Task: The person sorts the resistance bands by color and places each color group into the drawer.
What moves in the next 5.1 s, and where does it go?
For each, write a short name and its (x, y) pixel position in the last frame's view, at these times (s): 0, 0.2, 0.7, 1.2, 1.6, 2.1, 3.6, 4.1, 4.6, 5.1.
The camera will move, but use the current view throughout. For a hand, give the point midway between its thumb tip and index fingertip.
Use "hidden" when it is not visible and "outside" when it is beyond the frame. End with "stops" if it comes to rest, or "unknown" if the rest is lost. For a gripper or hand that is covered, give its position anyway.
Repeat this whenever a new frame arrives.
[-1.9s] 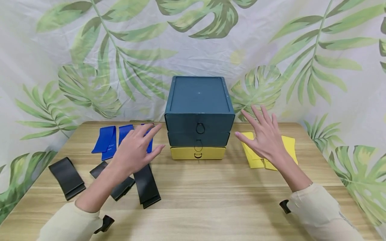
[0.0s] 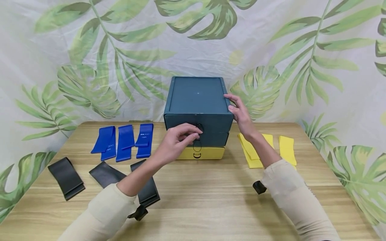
dark teal drawer with loop pull: (198, 124) (198, 124) (199, 132) (200, 136) (200, 141) (200, 145) stops
black resistance band: (149, 189) (149, 189) (149, 189) (149, 189) (149, 189) (149, 189) (147, 184) (147, 182) (149, 172) (149, 158)
left hand: (193, 134) (193, 136) (193, 145) (194, 152) (193, 160) (192, 167) (136, 164) (137, 161) (142, 153) (141, 144)

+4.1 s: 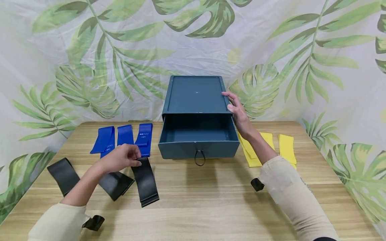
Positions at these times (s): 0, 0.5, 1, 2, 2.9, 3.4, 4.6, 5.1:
black resistance band: (145, 181) (147, 171) (147, 156) (144, 129) (173, 107) (201, 113) (200, 136) (200, 136)
left hand: (136, 161) (140, 152) (139, 143) (133, 114) (163, 83) (197, 86) (182, 127) (182, 130)

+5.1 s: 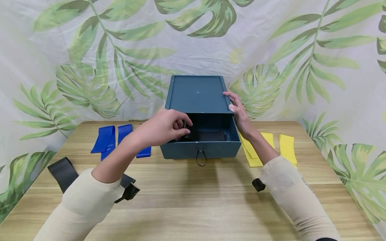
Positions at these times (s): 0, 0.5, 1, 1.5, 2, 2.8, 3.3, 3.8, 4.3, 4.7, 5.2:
dark teal drawer with loop pull: (200, 144) (200, 144) (200, 144) (200, 143) (199, 139) (199, 123) (198, 122) (199, 123) (199, 140) stops
black resistance band: (126, 181) (126, 181) (126, 181) (126, 181) (126, 181) (126, 181) (126, 181) (126, 181) (126, 181) (126, 181) (111, 180)
left hand: (184, 130) (184, 128) (193, 159) (192, 167) (193, 158) (191, 133) (180, 130) (190, 133) (189, 160) (134, 146) (99, 160)

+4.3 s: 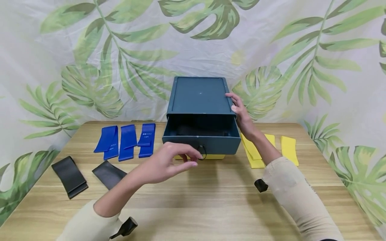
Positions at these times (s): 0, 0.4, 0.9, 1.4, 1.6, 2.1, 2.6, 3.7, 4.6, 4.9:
black resistance band: (109, 175) (109, 175) (115, 179) (116, 180) (118, 178) (130, 170) (148, 147) (171, 99) (220, 110) (212, 121)
left hand: (191, 160) (138, 146) (103, 159) (102, 163) (106, 159) (122, 151) (132, 130) (153, 82) (216, 99) (208, 112)

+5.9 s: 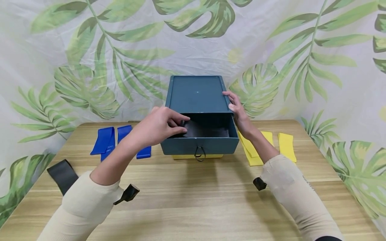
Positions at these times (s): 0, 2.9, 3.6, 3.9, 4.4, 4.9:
black resistance band: (63, 175) (79, 175) (108, 150) (123, 157) (139, 145) (139, 128)
left hand: (181, 126) (70, 152) (97, 137) (109, 139) (123, 132) (124, 113)

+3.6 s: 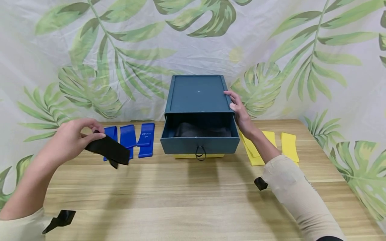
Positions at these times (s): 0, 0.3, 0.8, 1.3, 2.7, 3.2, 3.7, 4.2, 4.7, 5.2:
black resistance band: (110, 149) (124, 156) (140, 144) (139, 127) (202, 95) (219, 111) (209, 118) (202, 125) stops
left hand: (99, 136) (111, 138) (124, 131) (125, 113) (192, 81) (220, 99) (203, 110) (185, 123) (180, 126) (179, 128)

